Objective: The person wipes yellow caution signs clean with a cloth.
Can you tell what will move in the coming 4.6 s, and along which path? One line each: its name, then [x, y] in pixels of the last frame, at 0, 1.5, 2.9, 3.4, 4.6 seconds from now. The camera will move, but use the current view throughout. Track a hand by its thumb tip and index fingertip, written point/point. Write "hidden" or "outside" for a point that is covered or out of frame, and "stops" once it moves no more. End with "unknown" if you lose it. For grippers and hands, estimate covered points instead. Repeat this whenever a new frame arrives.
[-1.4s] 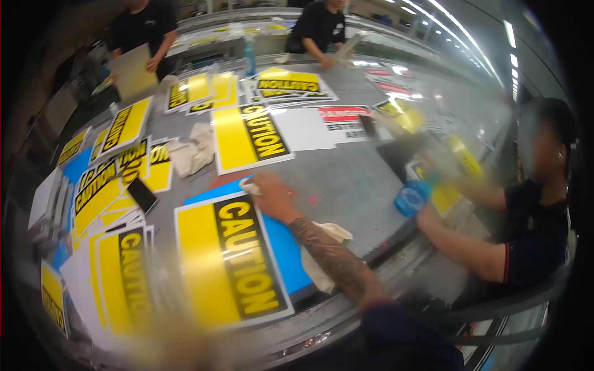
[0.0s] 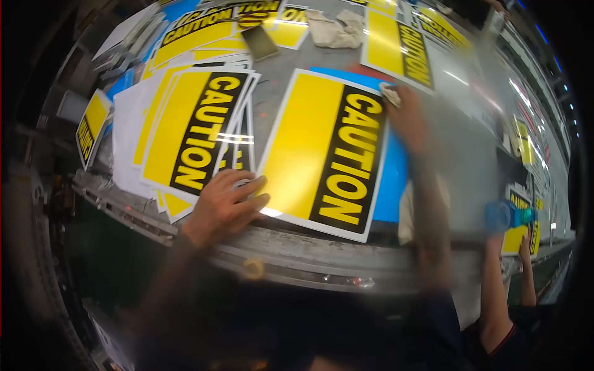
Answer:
white wiping cloth: [390, 94] [387, 91] hidden [387, 97] [316, 143]
yellow caution sign: [325, 153] [321, 154] [329, 141] [320, 146] [307, 147]
left hand: [257, 217]/[265, 198] [263, 224]/[256, 187] [263, 210]/[264, 172] [258, 209]/[245, 183] [274, 190]/[269, 176]
right hand: [386, 97]/[389, 88] [386, 97]/[388, 87] [389, 97]/[388, 86] [387, 102]/[387, 90] [324, 160]/[305, 149]

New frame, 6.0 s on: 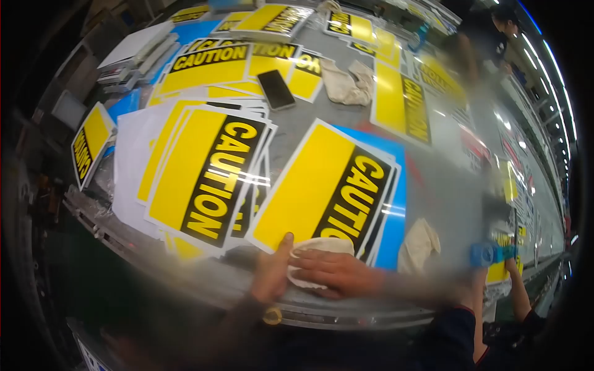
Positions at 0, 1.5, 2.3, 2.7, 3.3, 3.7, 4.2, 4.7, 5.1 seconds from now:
white wiping cloth: [320, 258] [361, 239] [385, 180] [389, 168] [369, 162] [358, 154] [355, 187] [320, 254] [350, 163]
left hand: [289, 236]/[287, 228] [312, 257]/[312, 243] [312, 258]/[312, 245] [312, 257]/[312, 250] [312, 258]/[312, 248] [312, 259]/[312, 253] [305, 242]/[313, 237] [297, 236]/[319, 238] [299, 243]/[310, 237]
right hand: [315, 284]/[293, 273] [360, 255]/[342, 242] [374, 192]/[371, 176] [379, 179]/[381, 163] [356, 174]/[354, 153] [344, 161]/[348, 135] [341, 204]/[344, 178] [320, 272]/[308, 247] [349, 175]/[349, 154]

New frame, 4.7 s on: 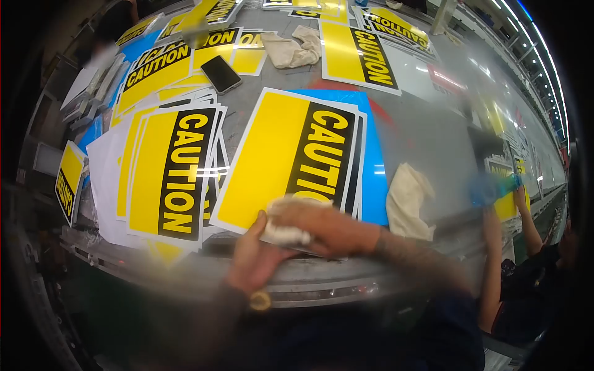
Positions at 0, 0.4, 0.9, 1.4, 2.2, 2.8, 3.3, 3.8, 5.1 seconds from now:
white wiping cloth: [290, 223] [306, 122] [339, 105] [350, 108] [342, 103] [321, 137] [320, 135] stops
yellow caution sign: [286, 165] [284, 171] [285, 167] [161, 173] [163, 180] stops
left hand: [262, 210]/[290, 207] [268, 216]/[282, 209] [260, 227]/[270, 212] [132, 230]/[137, 228] [234, 250]/[222, 232] [235, 242]/[231, 225] [236, 247]/[234, 228] [236, 245]/[227, 229] [227, 238]/[225, 217]
right hand: [296, 243]/[274, 218] [308, 134]/[303, 113] [339, 112]/[343, 97] [350, 112]/[352, 94] [343, 114]/[342, 91] [320, 149]/[310, 127] stops

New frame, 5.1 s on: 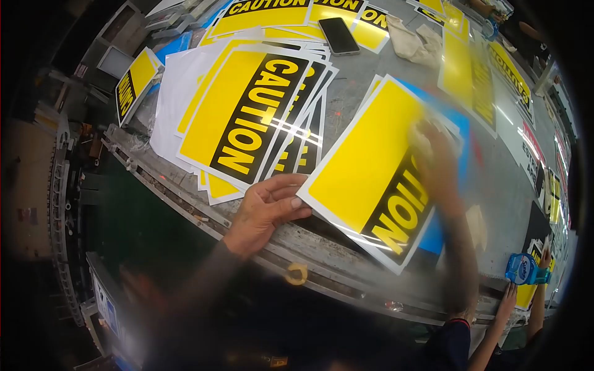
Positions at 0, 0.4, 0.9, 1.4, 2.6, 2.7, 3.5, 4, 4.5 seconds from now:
white wiping cloth: [427, 139] [427, 138] [428, 137] [427, 138] [429, 137] [429, 137] [425, 139] [390, 142] [423, 95]
yellow caution sign: [376, 172] [377, 170] [381, 170] [399, 165] [417, 156] [417, 157] [384, 168] [390, 163] [390, 166]
left hand: [300, 201]/[304, 178] [299, 193]/[298, 182] [310, 197]/[301, 181] [351, 191]/[345, 149] [386, 181]/[373, 126] [387, 178]/[372, 126] [316, 186]/[312, 152] [326, 187]/[328, 179] [328, 193]/[328, 184]

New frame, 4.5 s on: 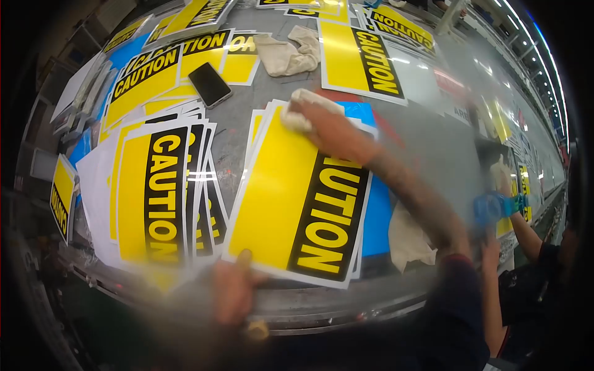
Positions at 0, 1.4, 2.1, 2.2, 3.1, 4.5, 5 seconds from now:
white wiping cloth: [304, 109] [375, 184] [375, 184] [375, 184] [308, 157] [365, 130] [353, 170]
yellow caution sign: [299, 197] [296, 183] [297, 190] [297, 190] [289, 181] [299, 190] [293, 200]
blue spray bottle: [495, 207] [465, 204] [464, 193] stops
left hand: [248, 253]/[247, 241] [248, 256]/[245, 240] [248, 257]/[248, 242] [248, 257]/[249, 243] [250, 259]/[249, 239] [272, 263]/[264, 242] [271, 264]/[267, 243]
right hand: [300, 132]/[291, 118] [454, 202]/[451, 179] [513, 161]/[505, 147] [509, 171]/[503, 154] [300, 184]/[294, 145] [352, 158]/[350, 124] [341, 200]/[325, 172]

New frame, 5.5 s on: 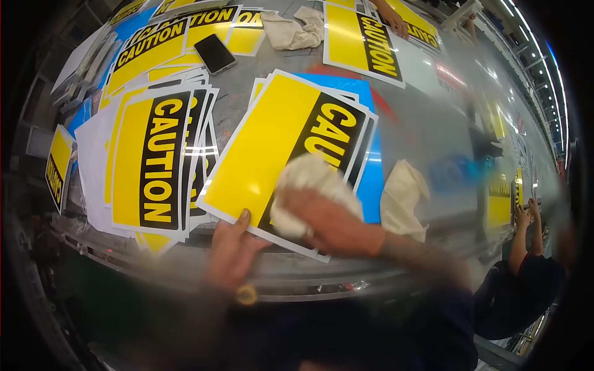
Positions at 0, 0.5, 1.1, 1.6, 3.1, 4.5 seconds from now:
white wiping cloth: [311, 193] [323, 218] [305, 160] [319, 151] [315, 96] [372, 75]
right hand: [303, 234]/[281, 200] [335, 252]/[307, 231] [292, 190]/[276, 158] [312, 176]/[297, 139] [319, 112]/[309, 99] [377, 85]/[372, 68]

